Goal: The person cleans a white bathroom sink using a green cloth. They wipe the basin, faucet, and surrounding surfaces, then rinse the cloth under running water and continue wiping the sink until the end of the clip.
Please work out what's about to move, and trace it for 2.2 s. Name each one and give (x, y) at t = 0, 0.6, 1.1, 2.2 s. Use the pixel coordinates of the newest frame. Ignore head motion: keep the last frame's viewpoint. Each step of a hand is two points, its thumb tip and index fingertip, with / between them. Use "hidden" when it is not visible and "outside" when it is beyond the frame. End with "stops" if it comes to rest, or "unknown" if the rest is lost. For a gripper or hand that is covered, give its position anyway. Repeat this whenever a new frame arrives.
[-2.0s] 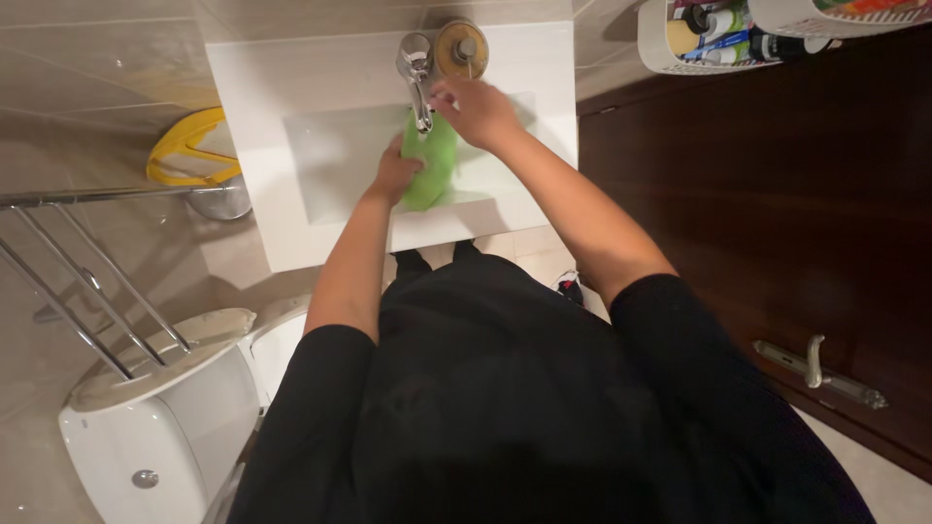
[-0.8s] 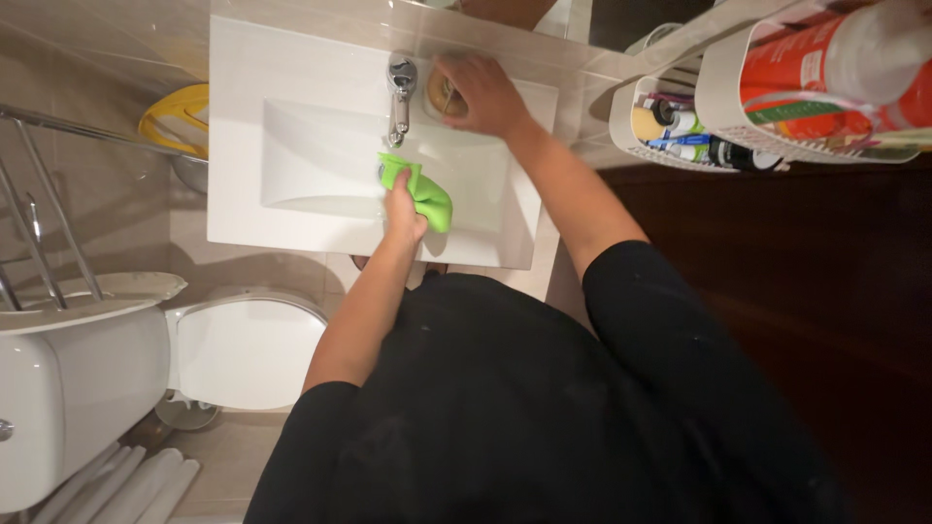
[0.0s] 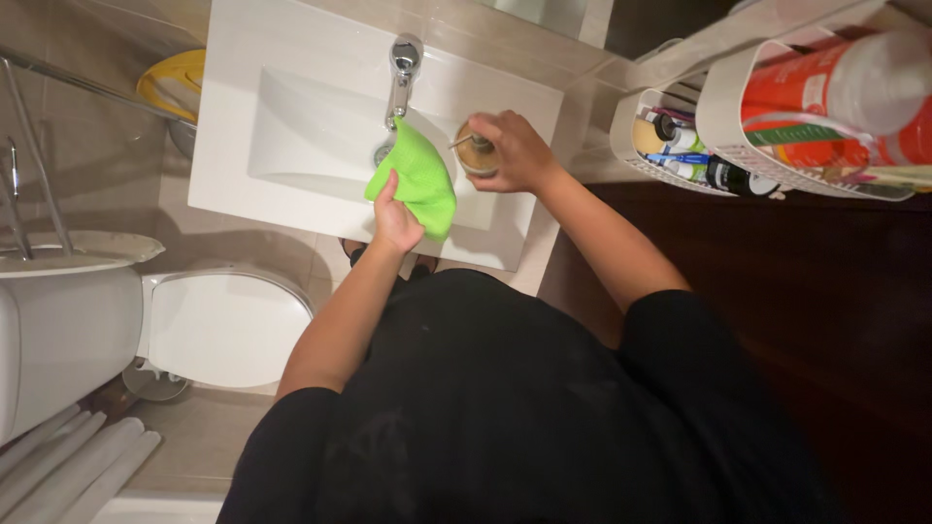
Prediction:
green cloth: (418, 178) (432, 184) (434, 184) (459, 181)
round tan soap dispenser: (482, 147) (491, 160) (499, 156) (524, 169)
left hand: (392, 170)/(420, 159) (401, 167)/(439, 158) (403, 169)/(440, 159) (427, 161)/(462, 152)
right hand: (472, 175)/(471, 123) (484, 192)/(466, 151) (491, 191)/(476, 148) (507, 200)/(515, 159)

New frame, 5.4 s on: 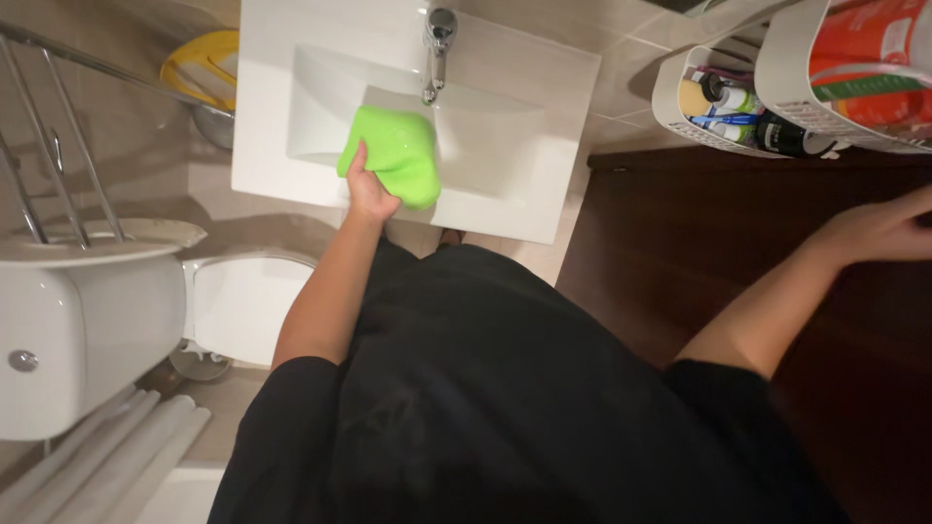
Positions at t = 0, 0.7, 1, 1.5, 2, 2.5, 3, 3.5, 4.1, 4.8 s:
green cloth: (395, 153) (380, 119) (383, 119) (382, 116) (378, 119) (404, 126) (431, 130) (459, 134) (450, 146) (447, 152)
chrome faucet lever: (440, 32) (415, 31) (415, 37) (419, 38) stops
left hand: (362, 142)/(393, 131) (382, 107)/(390, 104) (387, 109)/(396, 105) (395, 124)/(392, 108) (373, 116)/(386, 111) (413, 118)/(412, 125) (423, 104)/(435, 116) (440, 132)/(445, 128) (442, 119)/(453, 145) (442, 132)/(449, 154)
right hand: (924, 184)/(924, 184) (407, 43)/(410, 82) (406, 41)/(409, 76) (405, 42)/(412, 81) (398, 133)/(414, 126) (418, 109)/(408, 129) (432, 110)/(424, 123) (467, 124)/(471, 116) (462, 122)/(451, 122) (464, 129)/(442, 133)

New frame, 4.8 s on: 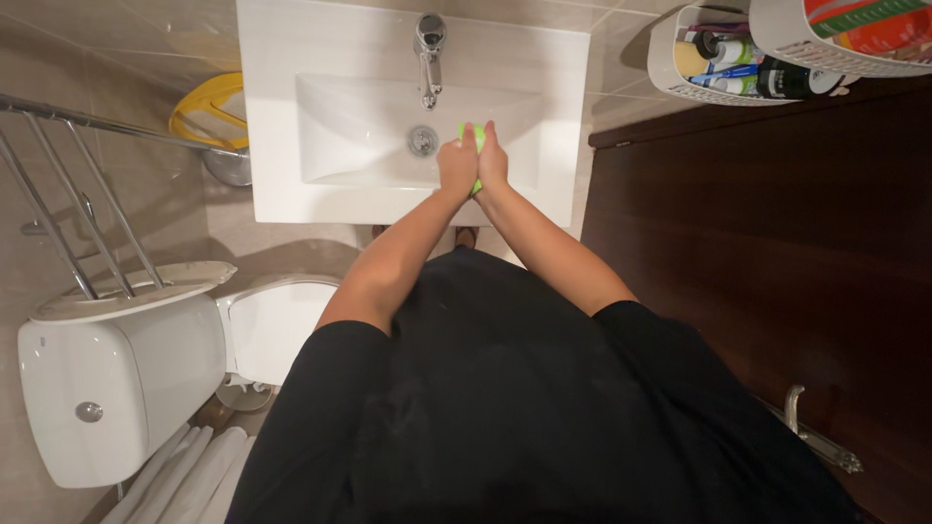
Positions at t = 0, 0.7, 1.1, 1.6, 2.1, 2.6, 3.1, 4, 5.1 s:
green cloth: (475, 144) (325, 51) (255, 27) (283, 27) (297, 13) (234, 117) (254, 144) (390, 175) (565, 61)
left hand: (469, 124)/(475, 146) (314, 104)/(293, 97) (279, 137)/(267, 126) (283, 141)/(271, 126) (276, 138)/(257, 110) (181, 137)/(166, 119) (162, 134)/(151, 115) (335, 153)/(319, 133) (356, 155)/(334, 134)
right hand: (490, 118)/(467, 126) (330, 77)/(334, 48) (224, 61)/(206, 22) (241, 42)/(241, 10) (249, 25)/outside (224, 164)/(199, 143) (226, 183)/(203, 142) (360, 199)/(352, 163) (541, 53)/(567, 29)

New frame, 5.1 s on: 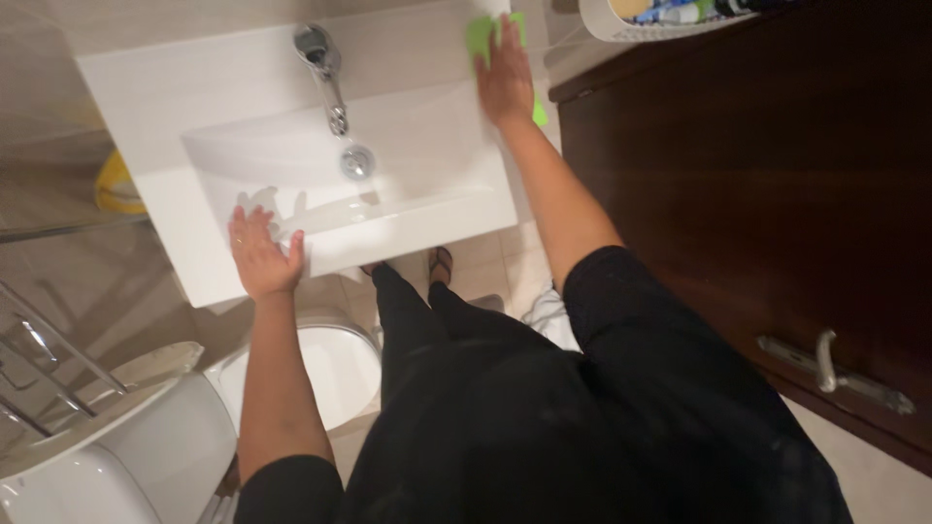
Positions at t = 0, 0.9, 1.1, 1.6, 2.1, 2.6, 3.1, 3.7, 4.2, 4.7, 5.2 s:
green cloth: (502, 61) (416, 115) (271, 147) (346, 123) (366, 143) (298, 201) (345, 148) (385, 135) (245, 152) (330, 132) (264, 152)
left hand: (301, 230)/(271, 214) (297, 233)/(269, 217) (295, 234)/(265, 219) (292, 232)/(262, 218) (291, 236)/(258, 218) (294, 236)/(263, 219) (291, 234)/(261, 218) (287, 229)/(259, 214) (284, 231)/(252, 215) (280, 222)/(251, 208) (296, 224)/(269, 206)
right hand: (473, 60)/(495, 25) (404, 129)/(402, 113) (282, 175)/(262, 155) (343, 141)/(344, 113) (365, 147)/(363, 138) (303, 218)/(299, 214) (335, 160)/(340, 148) (382, 147)/(389, 136) (243, 178)/(232, 148) (332, 121)/(333, 117) (361, 154)/(350, 152)

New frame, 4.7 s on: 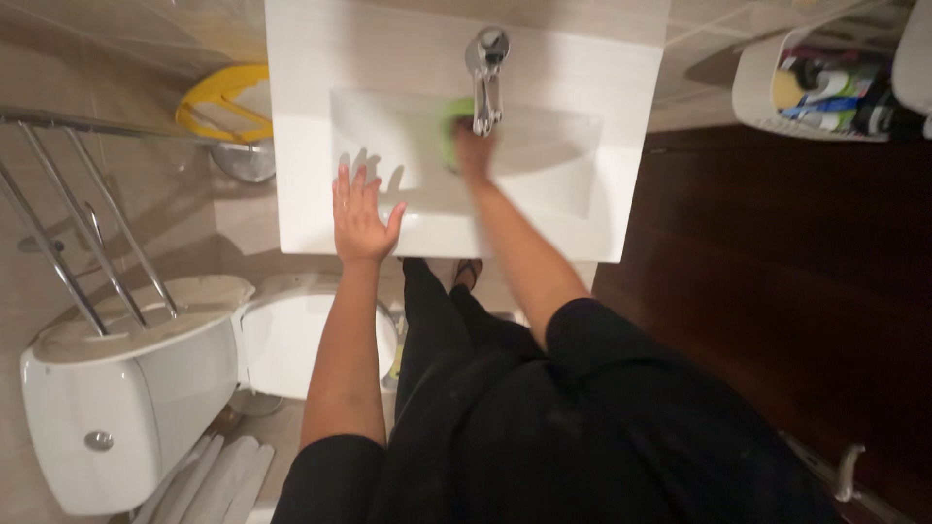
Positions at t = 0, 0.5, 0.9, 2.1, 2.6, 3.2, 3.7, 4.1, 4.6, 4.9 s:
green cloth: (463, 128) (408, 134) (416, 129) (428, 161) (409, 130) (382, 116) (401, 128) (410, 184) (401, 178) (478, 150)
left hand: (403, 204)/(378, 183) (415, 209)/(394, 186) (435, 160)/(399, 106) (408, 175)/(384, 139) (395, 207)/(378, 203) (400, 252)/(383, 203) (398, 260)/(382, 211) (404, 261)/(389, 202) (407, 259)/(389, 211) (405, 263)/(386, 213)
right hand: (460, 116)/(461, 113) (487, 158)/(475, 152) (488, 93)/(490, 107) (428, 194)/(423, 162) (400, 137)/(403, 127) (385, 121)/(390, 117) (396, 124)/(411, 111) (412, 193)/(410, 187) (422, 191)/(403, 181) (477, 158)/(475, 143)

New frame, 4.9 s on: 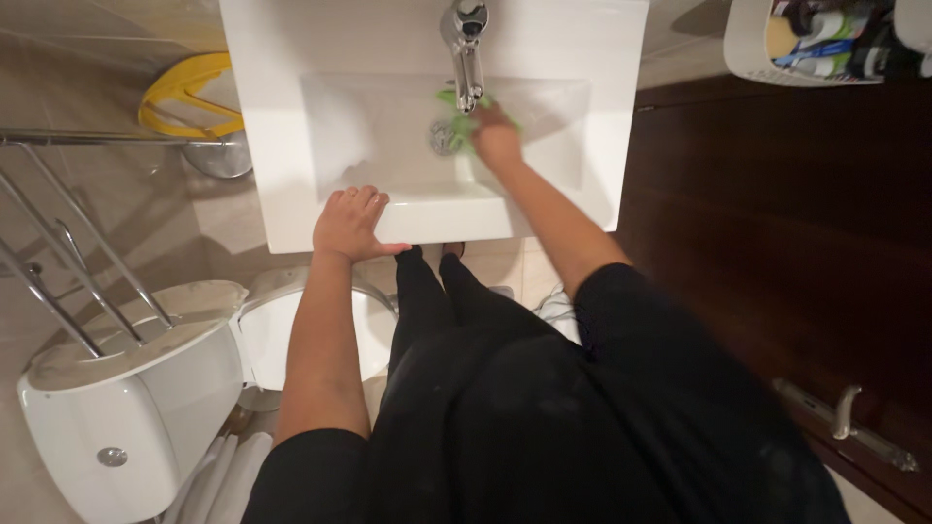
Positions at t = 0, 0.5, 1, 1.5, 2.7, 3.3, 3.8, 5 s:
green cloth: (475, 119) (338, 126) (376, 178) (437, 175) (586, 163) (514, 23) (509, 23) (451, 12)
chrome faucet lever: (470, 23) (470, 23) (470, 23) (470, 23) (470, 23) (470, 23) (470, 23) outside
left hand: (411, 246)/(385, 197) (414, 249)/(393, 180) (416, 250)/(392, 172) (420, 248)/(395, 169) (410, 212)/(383, 159) (407, 211)/(381, 166) (410, 212)/(381, 169) (386, 205)/(364, 168)
right hand: (474, 128)/(470, 112) (362, 147)/(350, 132) (378, 184)/(377, 170) (443, 188)/(437, 182) (593, 181)/(596, 154) (490, 19)/outside (490, 38)/outside (425, 8)/outside

